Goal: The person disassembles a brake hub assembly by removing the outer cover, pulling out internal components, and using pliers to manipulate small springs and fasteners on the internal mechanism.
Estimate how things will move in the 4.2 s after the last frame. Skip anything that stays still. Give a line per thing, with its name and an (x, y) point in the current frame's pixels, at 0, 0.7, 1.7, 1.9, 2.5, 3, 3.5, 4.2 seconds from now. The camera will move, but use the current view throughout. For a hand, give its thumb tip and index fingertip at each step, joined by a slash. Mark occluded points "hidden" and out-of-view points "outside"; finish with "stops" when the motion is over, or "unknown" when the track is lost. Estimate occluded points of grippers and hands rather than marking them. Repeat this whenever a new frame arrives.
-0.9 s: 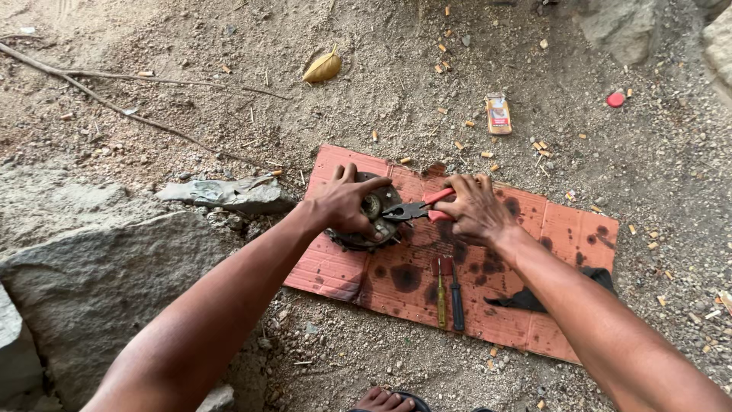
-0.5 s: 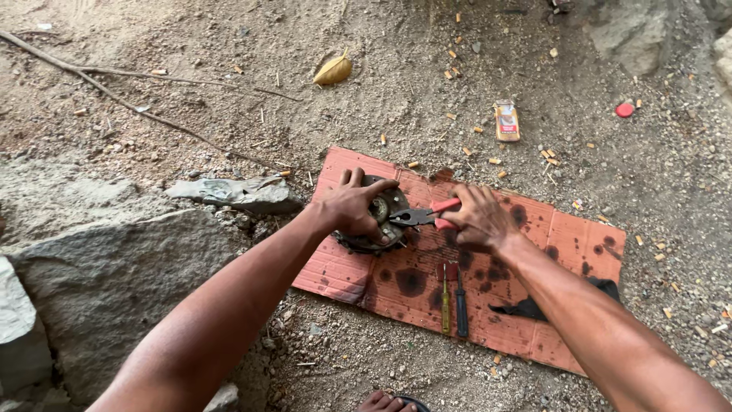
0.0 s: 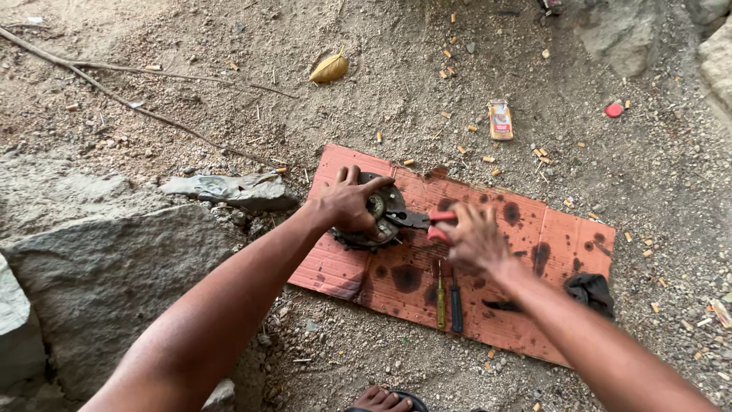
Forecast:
red-handled pliers: (424, 222) (420, 237) (421, 237) (427, 228) (425, 231) (425, 211) (421, 241) (426, 229)
right hand: (445, 234)/(435, 229) (432, 252)/(445, 273) (426, 251)/(443, 280) (442, 245)/(426, 245) (432, 242)/(448, 260) (435, 212)/(457, 210) (431, 265)/(431, 274) (428, 237)/(441, 236)

